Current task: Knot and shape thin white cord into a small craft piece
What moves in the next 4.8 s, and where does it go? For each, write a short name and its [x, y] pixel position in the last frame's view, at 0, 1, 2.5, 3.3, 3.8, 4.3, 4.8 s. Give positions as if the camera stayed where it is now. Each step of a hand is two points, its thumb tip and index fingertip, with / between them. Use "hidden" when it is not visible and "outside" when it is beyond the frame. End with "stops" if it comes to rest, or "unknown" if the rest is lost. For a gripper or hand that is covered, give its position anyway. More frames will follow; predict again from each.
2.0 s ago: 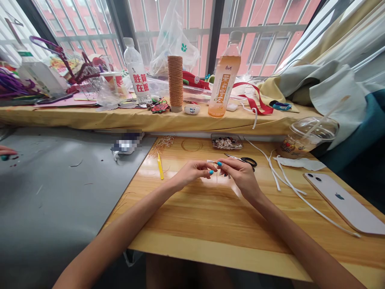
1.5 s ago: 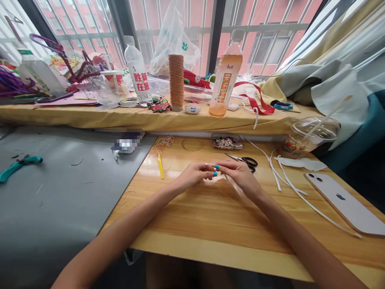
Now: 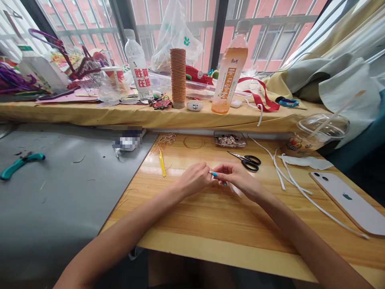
small white cord craft piece: [221, 178] [228, 175] [226, 170] [226, 171] [225, 171] stops
left hand: [207, 176]/[205, 177] [219, 168]/[221, 173] [217, 164]/[221, 165] [218, 166]/[220, 164] [216, 168]/[218, 164] [215, 170]/[218, 162] [214, 170]/[218, 155]
right hand: [214, 174]/[212, 175] [222, 163]/[221, 163] stops

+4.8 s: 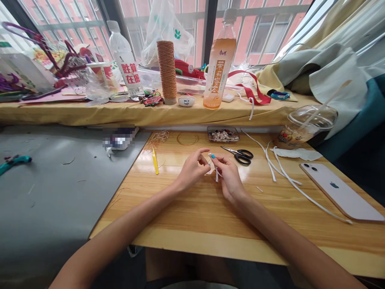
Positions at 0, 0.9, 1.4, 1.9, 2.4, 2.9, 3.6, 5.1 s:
small white cord craft piece: [215, 167] [217, 166] [210, 166] [203, 164] [205, 166] [210, 164] [215, 168] [209, 162]
left hand: [207, 166]/[210, 150] [212, 162]/[212, 163] [209, 159]/[209, 162] [205, 158]/[206, 159] [206, 159]/[205, 162] [203, 164]/[208, 165] [203, 166]/[211, 166] [202, 153]/[203, 156]
right hand: [211, 157]/[212, 159] [212, 156]/[212, 157] [209, 158]/[209, 157] [206, 162]/[204, 157] [207, 162]/[206, 158] [216, 159]/[209, 156] [217, 159]/[219, 162] [215, 154]/[217, 155]

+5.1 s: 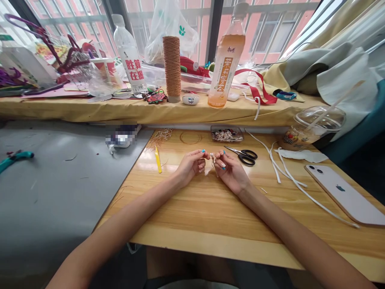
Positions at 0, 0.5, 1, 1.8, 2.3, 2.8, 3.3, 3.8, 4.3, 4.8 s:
small white cord craft piece: [214, 161] [207, 169] [234, 166] [215, 167] [212, 169] [210, 171] [223, 158] [204, 150] [201, 147] [199, 147]
black-handled scissors: [242, 155] [242, 155] [242, 155] [242, 155] [242, 155] [242, 155] [242, 155] [242, 153] [248, 161] [223, 172]
left hand: [207, 152]/[207, 155] [206, 157]/[204, 161] [190, 142]/[190, 146] [211, 153]/[213, 166] [210, 159]/[212, 166] [209, 166]/[213, 168] [209, 151]/[209, 143] [205, 152]/[207, 152] [196, 146]/[201, 144] [195, 148]/[199, 145]
right hand: [219, 153]/[222, 155] [212, 158]/[214, 163] [236, 151]/[240, 153] [220, 155]/[221, 160] [217, 157]/[218, 162] [215, 159]/[216, 165] [233, 149]/[234, 153] [239, 153]/[236, 150] [247, 166]/[243, 161] [217, 173]/[209, 175]

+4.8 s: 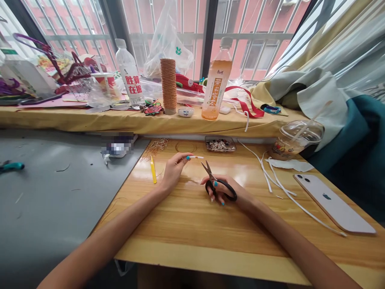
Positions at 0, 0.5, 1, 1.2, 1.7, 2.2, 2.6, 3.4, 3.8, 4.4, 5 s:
small white cord craft piece: [194, 157] [197, 160] [198, 162] [194, 157] [198, 162] [195, 157] [197, 159] [214, 177] [214, 173] [216, 174] [207, 181]
black-handled scissors: [215, 182] [215, 181] [215, 183] [216, 182] [218, 180] [228, 170] [224, 172] [220, 171] stops
left hand: [189, 158]/[193, 156] [192, 160]/[197, 158] [194, 161]/[199, 160] [190, 158]/[194, 156] [194, 162]/[200, 160] [191, 157]/[194, 156] [196, 160]/[198, 164] [209, 182]/[215, 180] [208, 177]/[214, 173] [209, 179]/[213, 176] [206, 177]/[207, 175]
right hand: [210, 184]/[202, 185] [208, 182]/[205, 185] [207, 186]/[210, 190] [211, 183]/[211, 189] [219, 170]/[210, 189] [218, 167]/[219, 169] [229, 171]/[224, 164] [217, 171]/[213, 175] [216, 171]/[211, 168] [220, 168]/[215, 171] [214, 178]/[208, 179]

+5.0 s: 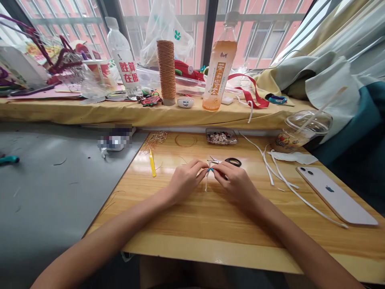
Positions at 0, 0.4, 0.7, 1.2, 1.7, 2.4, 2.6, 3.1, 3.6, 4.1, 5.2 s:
small white cord craft piece: [208, 174] [208, 176] [207, 177] [207, 177] [205, 180] [198, 174] [198, 174] [198, 174] [196, 163] [194, 154] [201, 167]
yellow tweezers: [152, 164] [152, 164] [152, 164] [152, 164] [152, 164] [156, 162] [175, 145] [220, 157] hidden hidden [234, 168]
left hand: [207, 169]/[208, 168] [206, 172]/[207, 170] [207, 172]/[206, 171] [207, 172]/[207, 170] [203, 172]/[202, 172] [157, 157]/[156, 160] [175, 146]/[171, 149] [202, 159]/[202, 169] [204, 175]/[204, 178] [199, 164]/[201, 154] [200, 166]/[202, 162]
right hand: [216, 171]/[209, 172] [214, 173]/[210, 176] [213, 173]/[211, 177] [213, 173]/[210, 177] [215, 173]/[212, 173] [226, 160]/[226, 168] [221, 163]/[215, 167] [222, 164]/[214, 158] [224, 165]/[217, 160] [219, 170]/[213, 167] [219, 169]/[209, 162]

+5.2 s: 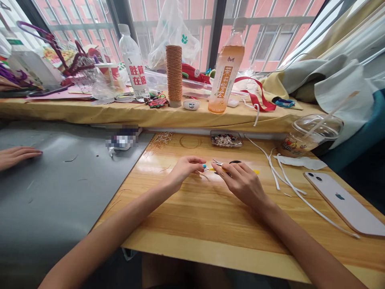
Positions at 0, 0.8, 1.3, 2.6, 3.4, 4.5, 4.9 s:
small white cord craft piece: [206, 169] [204, 167] [212, 159] [204, 157] [195, 183] [188, 182] [199, 181]
yellow tweezers: [239, 171] [228, 175] [220, 177] [214, 170] [225, 186] stops
left hand: [205, 168]/[207, 163] [207, 169]/[208, 165] [213, 174]/[217, 171] [211, 167]/[201, 163] [197, 152]/[196, 160] [191, 173]/[190, 178] [204, 168]/[201, 168]
right hand: [223, 172]/[213, 164] [221, 175]/[215, 175] [219, 177]/[225, 187] [217, 175]/[213, 171] [213, 187]/[209, 186] [212, 187]/[208, 186] [212, 186]/[207, 183]

